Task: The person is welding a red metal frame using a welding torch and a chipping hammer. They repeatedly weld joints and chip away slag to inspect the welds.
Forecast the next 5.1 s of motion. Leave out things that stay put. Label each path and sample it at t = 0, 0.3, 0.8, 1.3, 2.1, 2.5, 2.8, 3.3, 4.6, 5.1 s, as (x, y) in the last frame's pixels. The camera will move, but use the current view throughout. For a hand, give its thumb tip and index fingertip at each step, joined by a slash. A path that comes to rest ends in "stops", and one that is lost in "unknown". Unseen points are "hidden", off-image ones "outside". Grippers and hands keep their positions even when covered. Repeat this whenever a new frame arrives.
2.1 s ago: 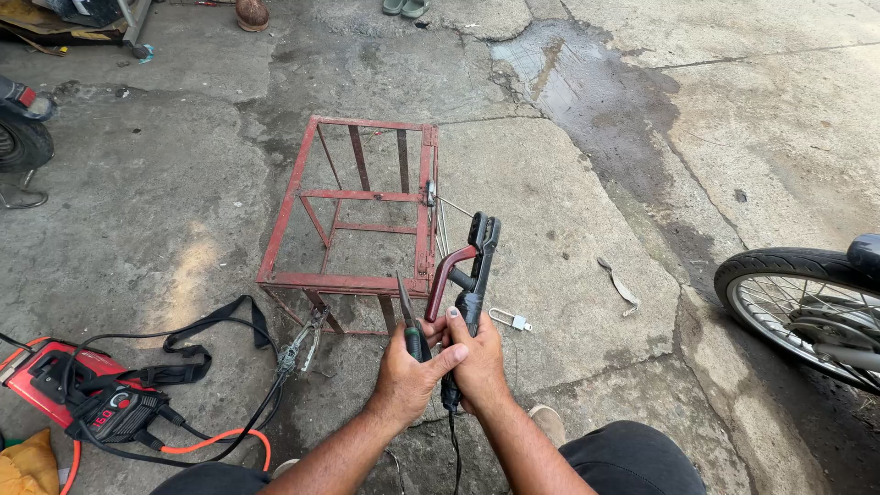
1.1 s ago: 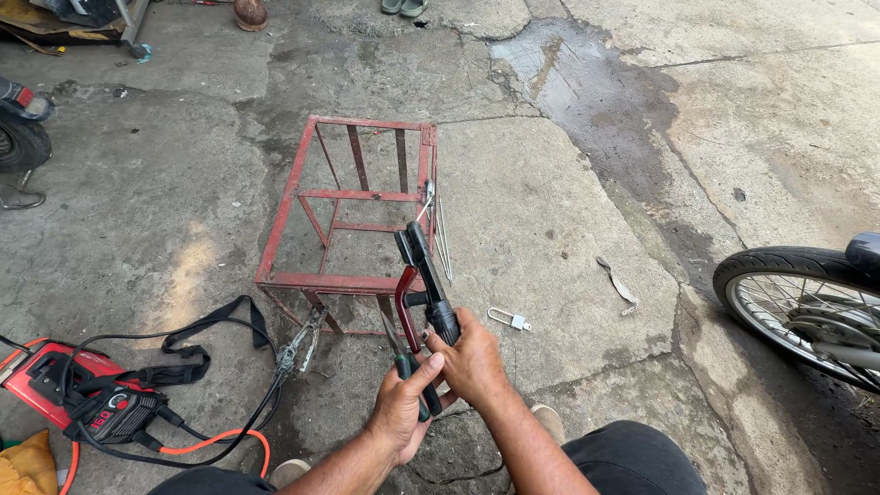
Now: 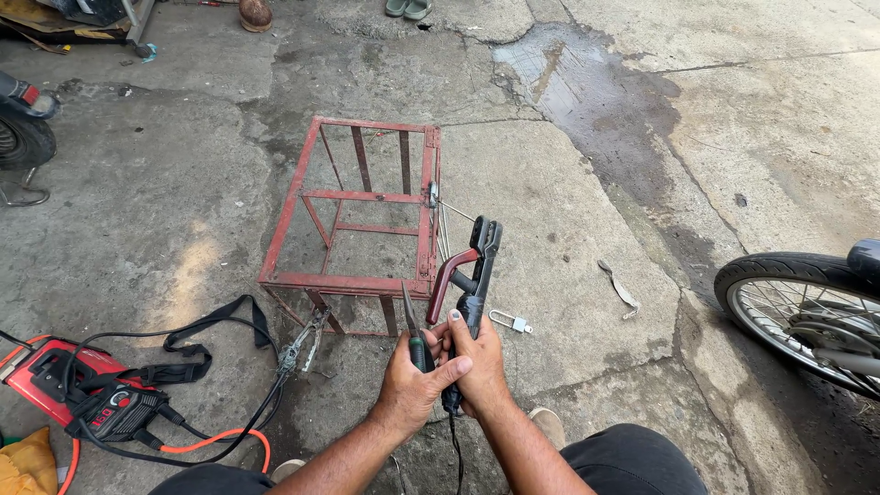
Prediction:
black and red welding electrode holder with rod: (473, 294) (473, 295) (473, 294) (477, 292) (472, 293) (470, 293) (452, 294) (512, 283) (465, 299) (525, 312)
green-handled needle-nose pliers: (415, 336) (415, 336) (416, 335) (415, 336) (414, 334) (412, 334) (409, 350) (400, 341) (412, 339) (391, 328)
left hand: (464, 362)/(442, 338) (466, 362)/(440, 342) (466, 362)/(447, 332) (467, 362)/(439, 346) (464, 361)/(440, 341) (464, 360)/(442, 338) (450, 361)/(442, 351) (426, 342)/(426, 347) (457, 356)/(442, 341) (412, 323)/(420, 324)
right hand: (455, 313)/(454, 327) (455, 313)/(454, 326) (454, 314)/(453, 324) (455, 313)/(455, 324) (453, 313)/(453, 324) (452, 313)/(452, 326) (439, 327)/(452, 326) (492, 296)/(495, 306) (446, 320)/(450, 327) (536, 294)/(512, 307)

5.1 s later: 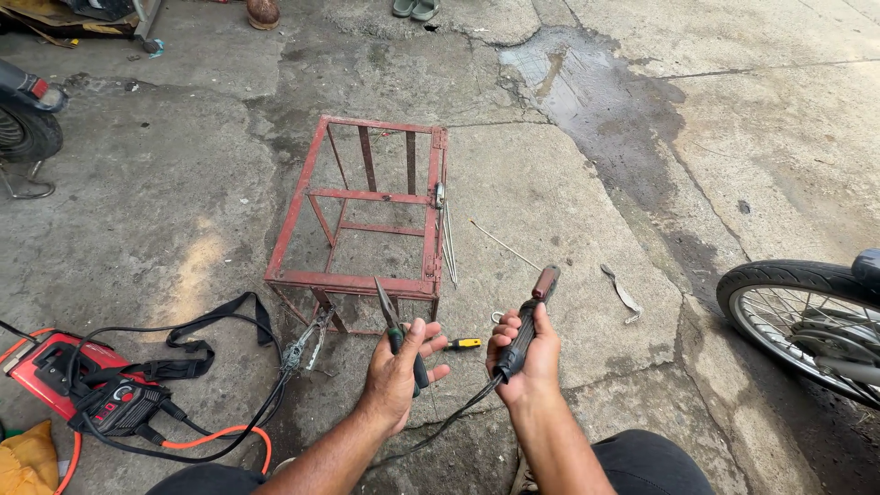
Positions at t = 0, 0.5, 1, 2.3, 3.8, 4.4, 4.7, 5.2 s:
black and red welding electrode holder with rod: (528, 316) (487, 298) (476, 301) (475, 300) (472, 300) (518, 312) (468, 289) (631, 302)
green-handled needle-nose pliers: (395, 330) (414, 326) (416, 329) (416, 329) (415, 329) (415, 325) (345, 305) (267, 294)
left hand: (416, 325)/(423, 326) (455, 341)/(439, 330) (463, 351)/(446, 329) (462, 349)/(448, 331) (462, 349)/(451, 330) (450, 334)/(440, 331) (361, 295)/(375, 300) (289, 281)/(304, 286)
right hand: (539, 299)/(515, 311) (471, 315)/(466, 325) (461, 319)/(456, 334) (459, 319)/(452, 326) (459, 317)/(451, 330) (532, 306)/(505, 315) (481, 316)/(491, 322) (650, 293)/(624, 292)

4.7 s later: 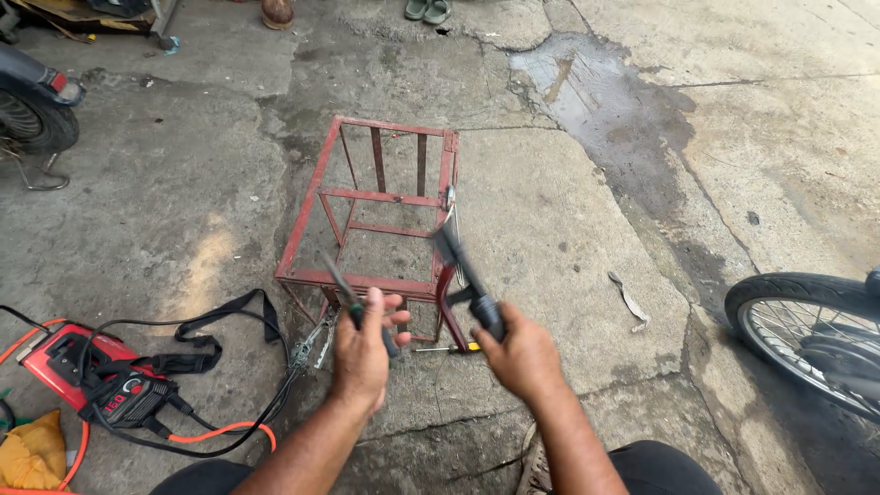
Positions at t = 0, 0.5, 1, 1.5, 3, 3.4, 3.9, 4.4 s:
black and red welding electrode holder with rod: (476, 292) (639, 308) (582, 297) (521, 291) (425, 270) (406, 266) (418, 271) (419, 270)
green-handled needle-nose pliers: (353, 304) (277, 292) (307, 267) (340, 270) (375, 293) (368, 292) (380, 293) (381, 292)
left hand: (370, 295)/(383, 300) (299, 279)/(313, 284) (332, 263)/(340, 269) (361, 267)/(375, 281) (424, 303)/(400, 304) (410, 296)/(390, 297) (422, 300)/(402, 301) (421, 299)/(403, 301)
right hand: (488, 319)/(498, 325) (659, 300)/(633, 298) (595, 297)/(567, 303) (512, 310)/(509, 317) (408, 302)/(415, 288) (389, 288)/(400, 286) (400, 294)/(413, 291) (404, 293)/(417, 287)

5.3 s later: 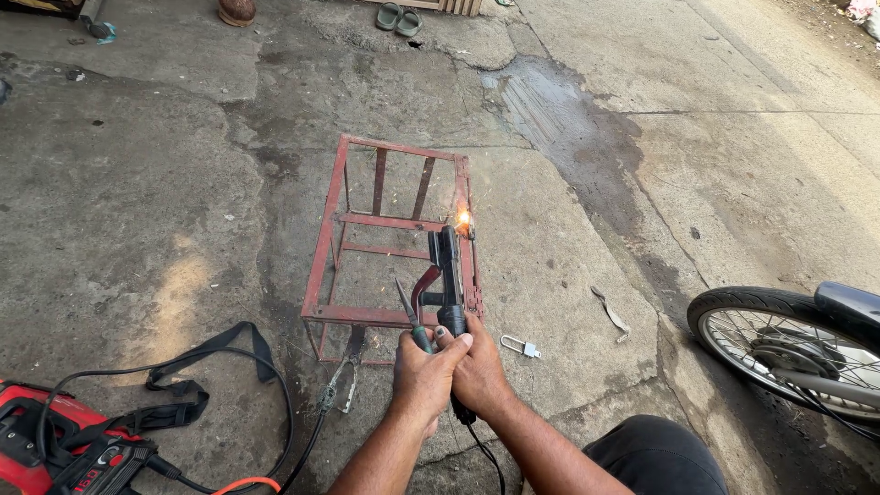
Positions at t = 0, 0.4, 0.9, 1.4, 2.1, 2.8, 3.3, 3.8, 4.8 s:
black and red welding electrode holder with rod: (451, 304) (447, 302) (450, 303) (449, 304) (531, 325) (476, 306) (458, 307) (458, 307) (496, 310)
green-handled needle-nose pliers: (417, 329) (414, 330) (416, 331) (416, 330) (447, 342) (421, 324) (426, 329) (426, 329) (436, 331)
left hand: (465, 339)/(435, 337) (462, 337)/(436, 338) (464, 338)/(435, 338) (465, 338)/(435, 337) (488, 348)/(467, 350) (469, 328)/(442, 331) (472, 341)/(445, 339) (471, 340)/(443, 338) (478, 335)/(456, 343)
right hand: (437, 328)/(442, 320) (435, 329)/(443, 323) (437, 329)/(441, 325) (438, 329)/(442, 325) (549, 328)/(519, 334) (465, 330)/(466, 321) (447, 332)/(450, 322) (448, 332)/(450, 322) (490, 336)/(484, 324)

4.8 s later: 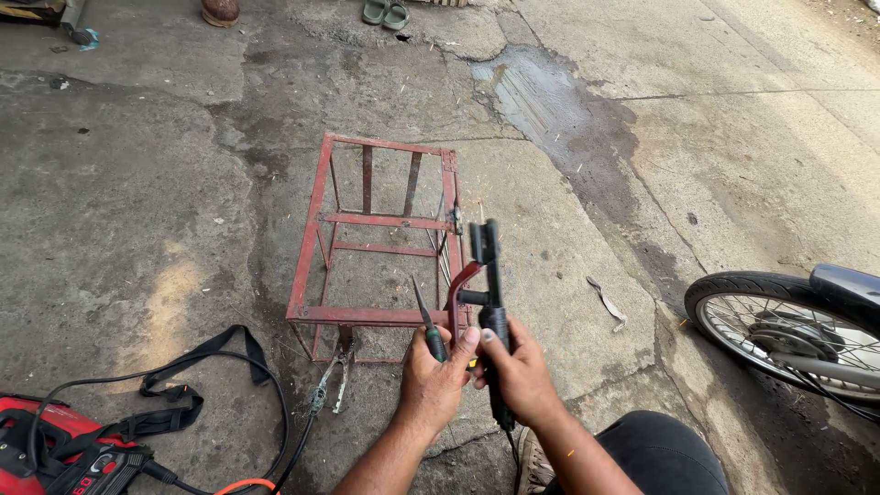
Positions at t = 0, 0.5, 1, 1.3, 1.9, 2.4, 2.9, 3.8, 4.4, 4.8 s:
black and red welding electrode holder with rod: (491, 307) (455, 308) (453, 306) (452, 306) (454, 307) (454, 308) (454, 307) (529, 304) (491, 333) (560, 280)
green-handled needle-nose pliers: (430, 329) (415, 329) (413, 328) (414, 328) (414, 328) (414, 328) (413, 327) (419, 337) (450, 385) (401, 335)
left hand: (472, 333)/(451, 341) (462, 336)/(432, 333) (460, 335)/(431, 334) (461, 335)/(433, 333) (461, 336)/(433, 332) (461, 337)/(431, 334) (461, 335)/(432, 332) (446, 334)/(447, 339) (481, 384)/(478, 387) (433, 339)/(425, 344)
right hand: (485, 333)/(479, 320) (447, 337)/(449, 325) (444, 334)/(446, 327) (445, 335)/(448, 324) (445, 335)/(445, 327) (445, 333)/(445, 328) (444, 334)/(446, 327) (541, 298)/(511, 306) (515, 358)/(512, 319) (552, 304)/(551, 306)

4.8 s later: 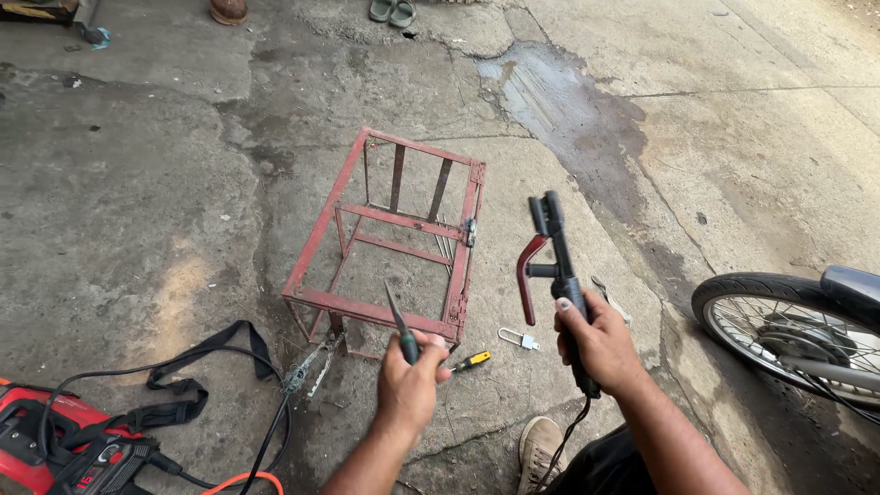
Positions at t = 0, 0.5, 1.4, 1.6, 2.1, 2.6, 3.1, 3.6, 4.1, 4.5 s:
black and red welding electrode holder with rod: (565, 281) (632, 284) (595, 280) (588, 275) (574, 269) (585, 282) (580, 285) (567, 273) (560, 266) (549, 261)
green-handled needle-nose pliers: (406, 336) (291, 274) (270, 255) (263, 260) (251, 248) (226, 247) (203, 268) (197, 289) (219, 335) (235, 318)
red metal box frame: (396, 245) (396, 245) (396, 245) (396, 245) (396, 245) (396, 245) (354, 247) (349, 240) (348, 254) (385, 253)
left hand: (437, 340)/(429, 345) (296, 286)/(289, 279) (264, 265)/(260, 267) (263, 271)/(256, 274) (229, 266)/(233, 262) (201, 265)/(207, 258) (173, 279)/(198, 271) (176, 307)/(198, 281) (211, 359)/(203, 349) (237, 340)/(233, 350)
right hand: (558, 305)/(556, 307) (623, 295)/(617, 309) (590, 296)/(584, 312) (580, 292)/(574, 305) (567, 284)/(561, 296) (578, 296)/(572, 310) (573, 304)/(569, 318) (563, 297)/(561, 311) (551, 291)/(551, 302) (533, 296)/(538, 295)

